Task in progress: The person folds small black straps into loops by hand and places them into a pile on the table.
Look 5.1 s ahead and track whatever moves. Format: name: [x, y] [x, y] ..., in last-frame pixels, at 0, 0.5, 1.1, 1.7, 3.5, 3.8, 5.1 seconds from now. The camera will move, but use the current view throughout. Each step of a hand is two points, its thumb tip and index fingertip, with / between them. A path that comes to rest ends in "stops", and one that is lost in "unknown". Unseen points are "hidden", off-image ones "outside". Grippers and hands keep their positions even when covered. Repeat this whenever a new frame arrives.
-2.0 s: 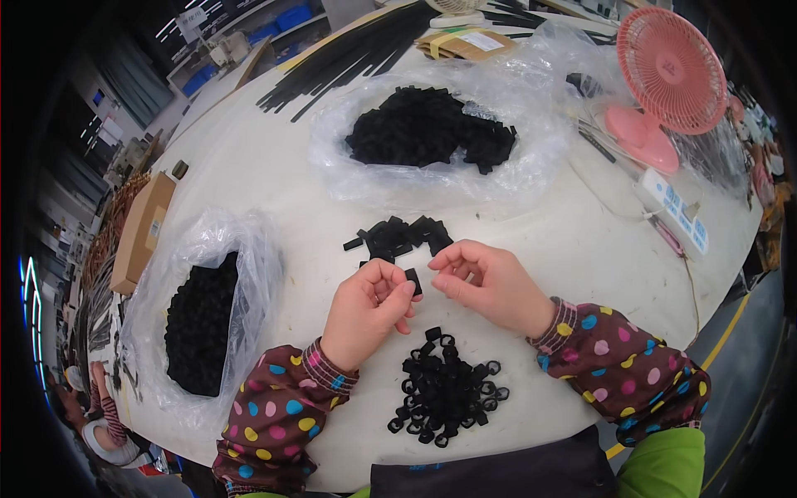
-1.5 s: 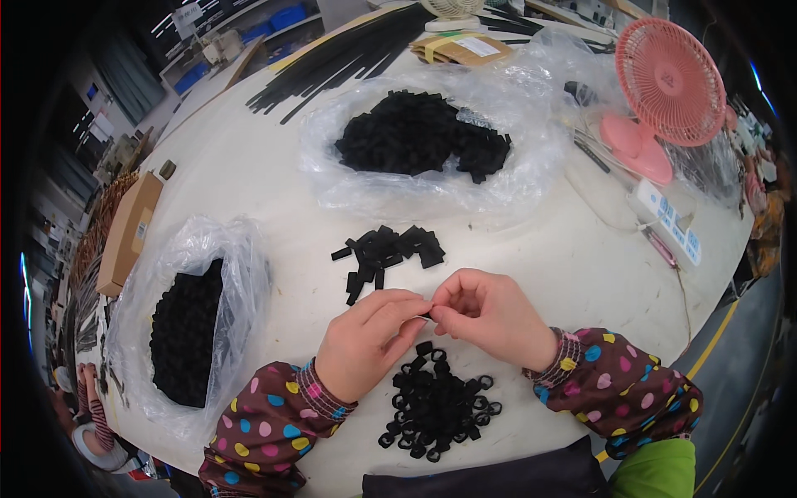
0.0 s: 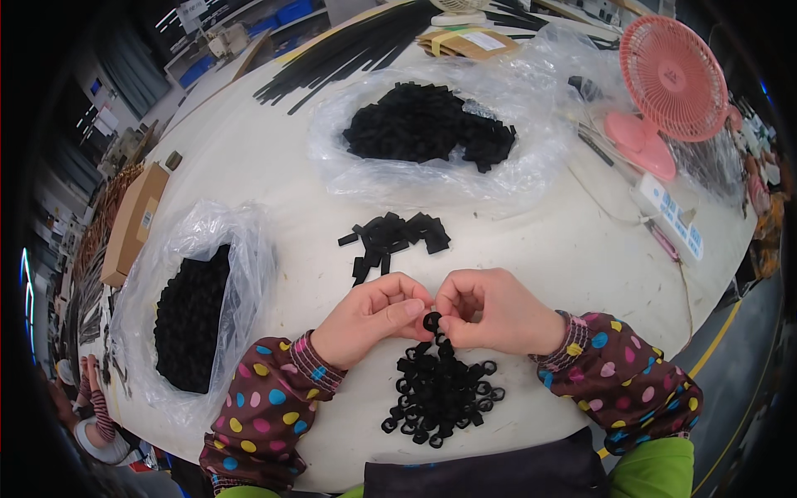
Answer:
small black strap: [361, 268] [361, 268] [361, 268] [361, 268] [361, 268] [358, 268] [434, 312]
left hand: [420, 303]/[421, 302] [430, 326]/[424, 320] [429, 329]/[422, 313] [412, 322]/[409, 314] [376, 275]/[368, 254] [364, 274]/[365, 256] [416, 315]/[437, 295]
right hand: [444, 328]/[449, 321] [444, 327]/[451, 313] [445, 319]/[455, 305] [439, 318]/[439, 304] [445, 360]/[450, 351] [440, 387]/[453, 371] [444, 317]/[444, 330]

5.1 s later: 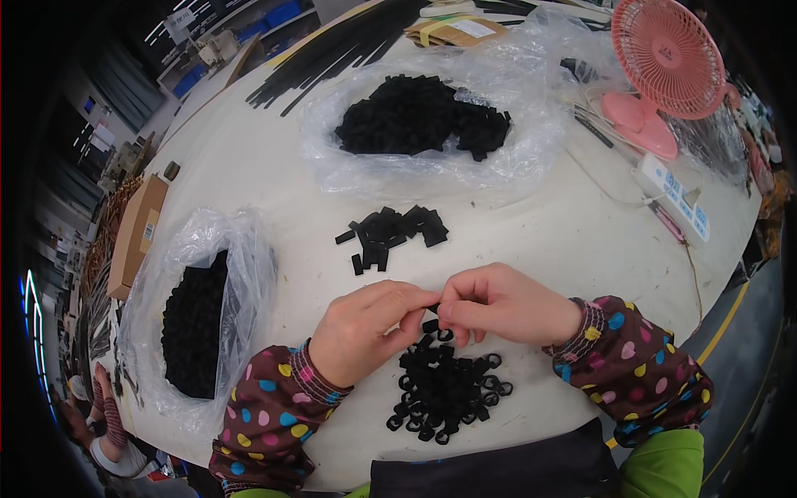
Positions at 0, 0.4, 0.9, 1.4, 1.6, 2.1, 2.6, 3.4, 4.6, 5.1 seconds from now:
small black strap: [433, 308] [436, 308] [429, 317] [414, 304] [419, 306] [434, 333] [433, 299] [436, 327] hidden hidden
small black strap: [357, 264] [357, 264] [357, 264] [357, 264] [357, 264] [357, 264] [357, 264] [357, 264] hidden [389, 278]
left hand: [416, 312]/[436, 291] [414, 314]/[435, 299] [420, 316]/[428, 300] [410, 304]/[398, 287] [407, 308]/[396, 295] [423, 314]/[427, 318] [421, 313]/[421, 299] [417, 325]/[425, 310] [361, 264]/[357, 247] [380, 291]/[385, 277]
right hand: [445, 312]/[445, 325] [444, 307]/[449, 332] [440, 315]/[444, 337] [435, 311]/[429, 301] [436, 318]/[433, 303] [447, 345]/[453, 332] [444, 309]/[458, 293] [447, 337]/[448, 319] [444, 335]/[450, 325] [437, 327]/[446, 315]

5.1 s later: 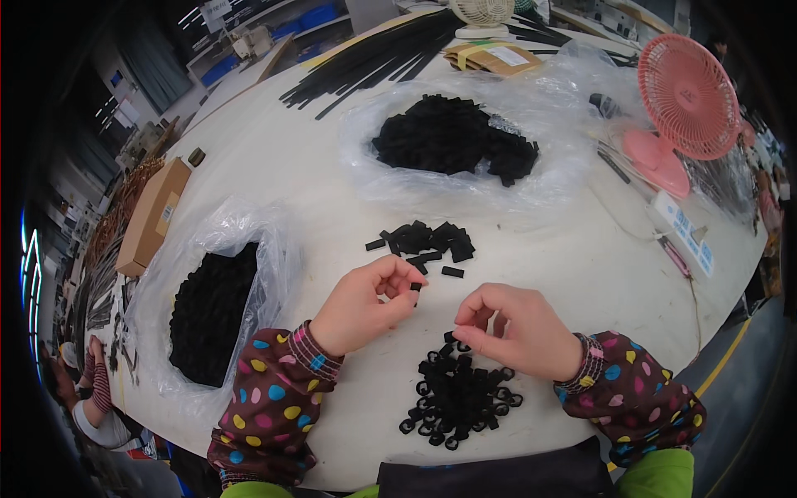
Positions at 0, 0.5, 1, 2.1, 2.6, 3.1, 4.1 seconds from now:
small black strap: [416, 288] [466, 306] hidden [478, 344] [464, 324] [456, 333] [437, 351]
left hand: [405, 299]/[411, 286] [446, 317]/[460, 293] [462, 333]/[463, 314] [476, 344]/[481, 333] [446, 333]/[453, 325] [426, 328]/[434, 331] [432, 349]/[417, 345]
right hand: [460, 337]/[469, 327] [472, 312]/[475, 312] [478, 319]/[488, 320] [493, 334]/[496, 328] [472, 331]/[473, 323] [449, 337]/[449, 334] [452, 354]/[457, 345]

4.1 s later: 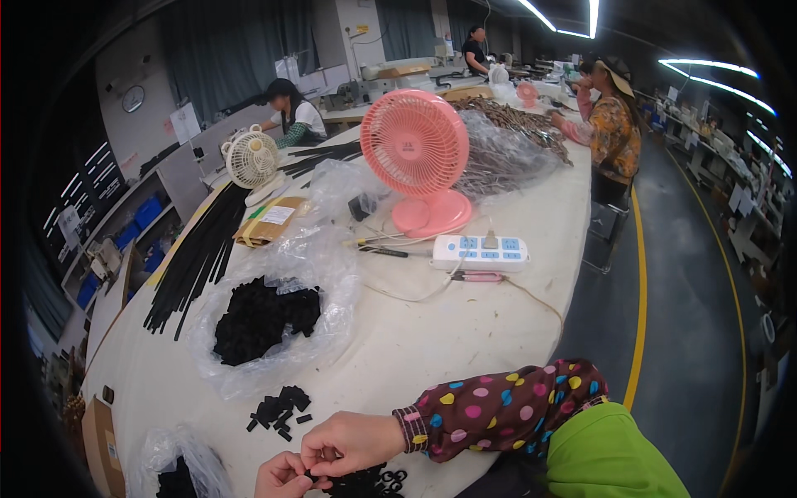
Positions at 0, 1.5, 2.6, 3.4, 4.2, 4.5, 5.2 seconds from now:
small black strap: [310, 474] [316, 451] [321, 451] [305, 450] [319, 456] [318, 462] [313, 446]
left hand: [309, 475]/[304, 477] [324, 464]/[318, 457] [317, 462]/[309, 456] [309, 456]/[299, 453] [308, 462]/[312, 453] [311, 470]/[314, 463] [309, 453]/[297, 448]
right hand: [317, 472]/[321, 465] [322, 457]/[320, 447] [332, 457]/[332, 449] [318, 449]/[320, 445] [322, 458]/[322, 452] [319, 465]/[318, 461] [318, 451]/[323, 448]

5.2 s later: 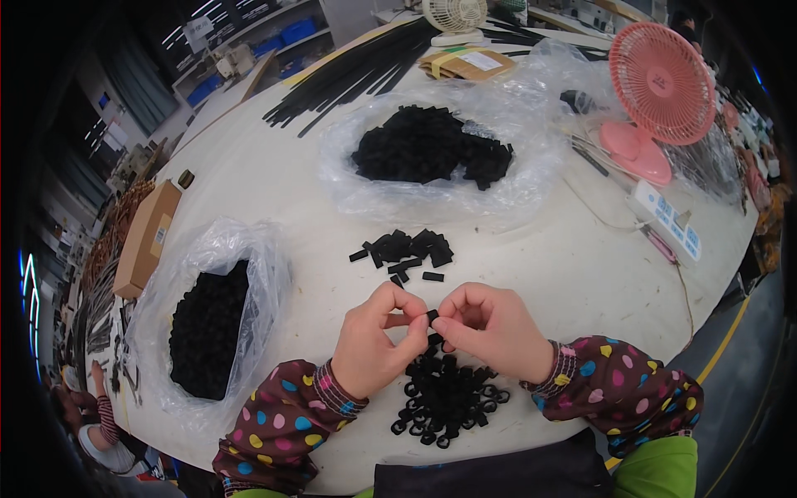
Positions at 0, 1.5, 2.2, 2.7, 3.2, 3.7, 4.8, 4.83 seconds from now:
small black strap: [397, 281] [427, 301] [442, 345] [433, 346] [441, 353] [447, 347] [432, 348] [434, 347]
left hand: [419, 322]/[412, 311] [423, 302]/[417, 298] [440, 344]/[436, 334] [435, 345]/[422, 336] [442, 352]/[438, 334] [451, 355]/[444, 344] [437, 348]/[418, 342] [439, 348]/[422, 341]
right hand: [438, 327]/[442, 324] [455, 314]/[452, 293] [467, 326]/[469, 321] [460, 333]/[455, 322] [460, 350]/[465, 338] [469, 332]/[469, 326] [456, 338]/[456, 330] [457, 340]/[458, 331]

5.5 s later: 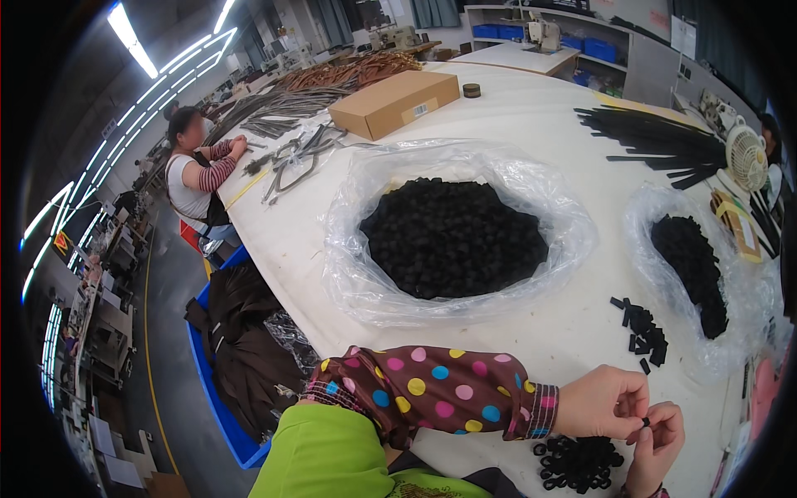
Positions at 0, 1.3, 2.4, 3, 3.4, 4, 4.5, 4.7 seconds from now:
small black strap: [645, 366] [645, 366] [659, 376] [640, 408] [633, 409] [632, 408] [635, 414] [645, 410]
left hand: [637, 429]/[633, 420] [634, 418]/[636, 412] [638, 376]/[643, 370] [621, 407]/[617, 407] [614, 410]/[614, 404] [609, 398]/[627, 390] [616, 412]/[616, 407] [619, 414]/[629, 403]
right hand: [641, 427]/[647, 417] [639, 426]/[644, 427] [649, 396]/[652, 396] [634, 414]/[637, 403] [629, 415]/[631, 407] [620, 420]/[626, 411] [623, 421]/[632, 421] [632, 413]/[645, 422]

